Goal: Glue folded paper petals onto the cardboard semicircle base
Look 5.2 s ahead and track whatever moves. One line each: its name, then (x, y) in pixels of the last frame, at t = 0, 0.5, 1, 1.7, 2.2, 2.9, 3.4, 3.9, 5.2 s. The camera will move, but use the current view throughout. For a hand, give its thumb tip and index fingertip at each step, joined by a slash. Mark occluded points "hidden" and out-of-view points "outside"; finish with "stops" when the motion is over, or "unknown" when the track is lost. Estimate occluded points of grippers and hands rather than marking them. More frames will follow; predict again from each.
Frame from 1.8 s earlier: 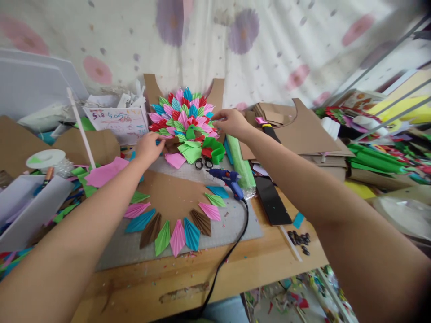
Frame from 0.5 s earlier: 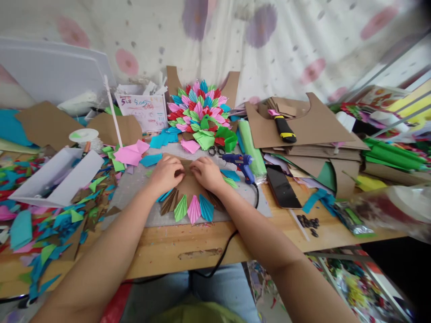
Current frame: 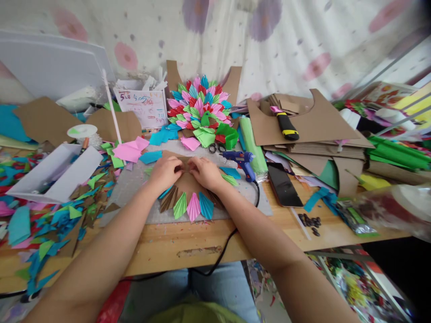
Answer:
brown folded paper petal: (185, 165) (187, 164) (187, 164) (187, 164) (186, 163) (187, 162) (187, 162) (188, 162) (188, 149)
left hand: (182, 170)/(183, 170) (182, 169)/(183, 169) (183, 168)/(183, 169) (183, 168)/(182, 169) (184, 168)/(181, 168) (183, 166)/(182, 168) (183, 166)/(184, 167) (188, 168)/(189, 165) (184, 152)/(180, 156)
right hand: (193, 169)/(188, 164) (193, 168)/(189, 168) (193, 167)/(191, 168) (194, 166)/(190, 167) (193, 167)/(191, 165) (193, 166)/(191, 165) (192, 165)/(191, 167) (191, 164)/(189, 163) (197, 156)/(195, 155)

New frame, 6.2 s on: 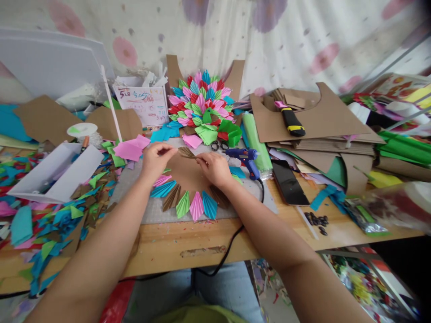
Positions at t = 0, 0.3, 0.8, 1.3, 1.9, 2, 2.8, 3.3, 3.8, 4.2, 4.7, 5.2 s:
brown folded paper petal: (188, 153) (186, 156) (186, 157) (189, 157) (187, 158) (187, 158) (188, 162) (188, 163) (190, 164) stops
left hand: (176, 149)/(174, 150) (188, 159)/(184, 148) (180, 152)/(173, 148) (181, 156)/(175, 148) (186, 161)/(184, 157) (186, 161)/(183, 158) (189, 165)/(191, 164) (189, 165)/(192, 164) (188, 165)/(187, 169) (190, 166)/(186, 168) (187, 163)/(187, 166) (187, 165)/(183, 168)

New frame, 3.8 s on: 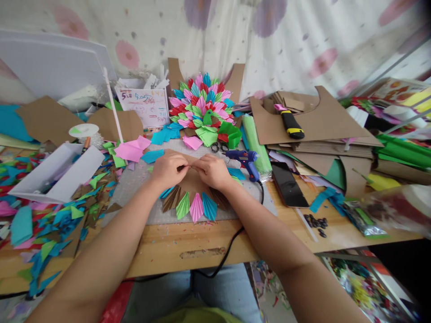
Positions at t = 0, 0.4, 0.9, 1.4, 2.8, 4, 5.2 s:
left hand: (188, 166)/(188, 170) (190, 167)/(186, 169) (187, 164)/(187, 167) (187, 166)/(183, 169) (186, 163)/(183, 152) (184, 155)/(181, 154) (179, 157)/(174, 152)

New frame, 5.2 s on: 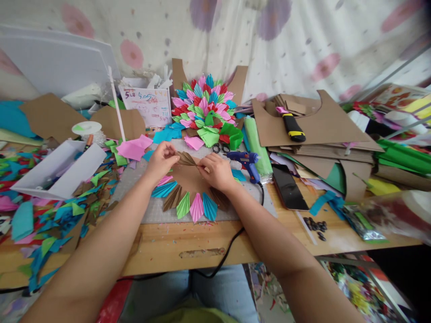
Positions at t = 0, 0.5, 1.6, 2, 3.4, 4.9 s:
left hand: (181, 157)/(175, 152) (182, 159)/(182, 158) (178, 159)/(177, 160) (170, 151)/(167, 150) (185, 164)/(183, 163) (179, 152)/(173, 151)

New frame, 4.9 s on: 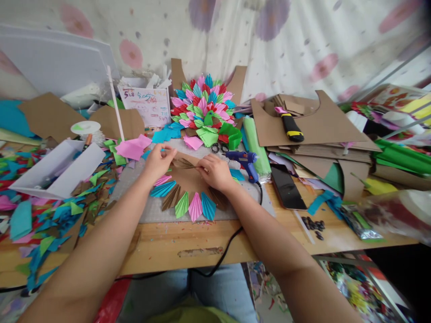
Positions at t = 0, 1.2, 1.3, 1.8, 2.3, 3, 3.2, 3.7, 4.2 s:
left hand: (177, 151)/(172, 150) (190, 167)/(191, 166) (189, 166)/(189, 169) (186, 165)/(185, 164) (183, 165)/(183, 163) (181, 152)/(178, 151) (184, 156)/(178, 149) (188, 160)/(182, 150) (179, 156)/(172, 143)

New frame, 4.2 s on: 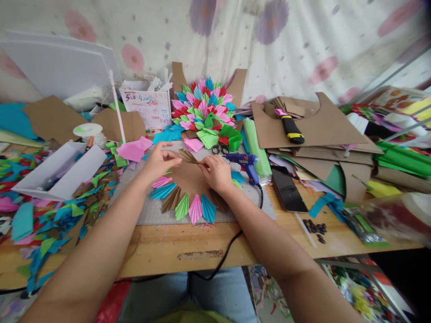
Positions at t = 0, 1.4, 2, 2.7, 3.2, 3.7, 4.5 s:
brown folded paper petal: (189, 158) (187, 163) (172, 164) (166, 167) (166, 166) (167, 167) (157, 163)
blue hot glue gun: (245, 161) (245, 161) (245, 161) (245, 161) (245, 161) (245, 161) (249, 153)
right hand: (200, 164)/(200, 167) (199, 168)/(197, 169) (184, 166)/(183, 168) (178, 166)/(178, 167) (178, 166)/(175, 167) (182, 165)/(182, 165) (242, 159)/(248, 160)

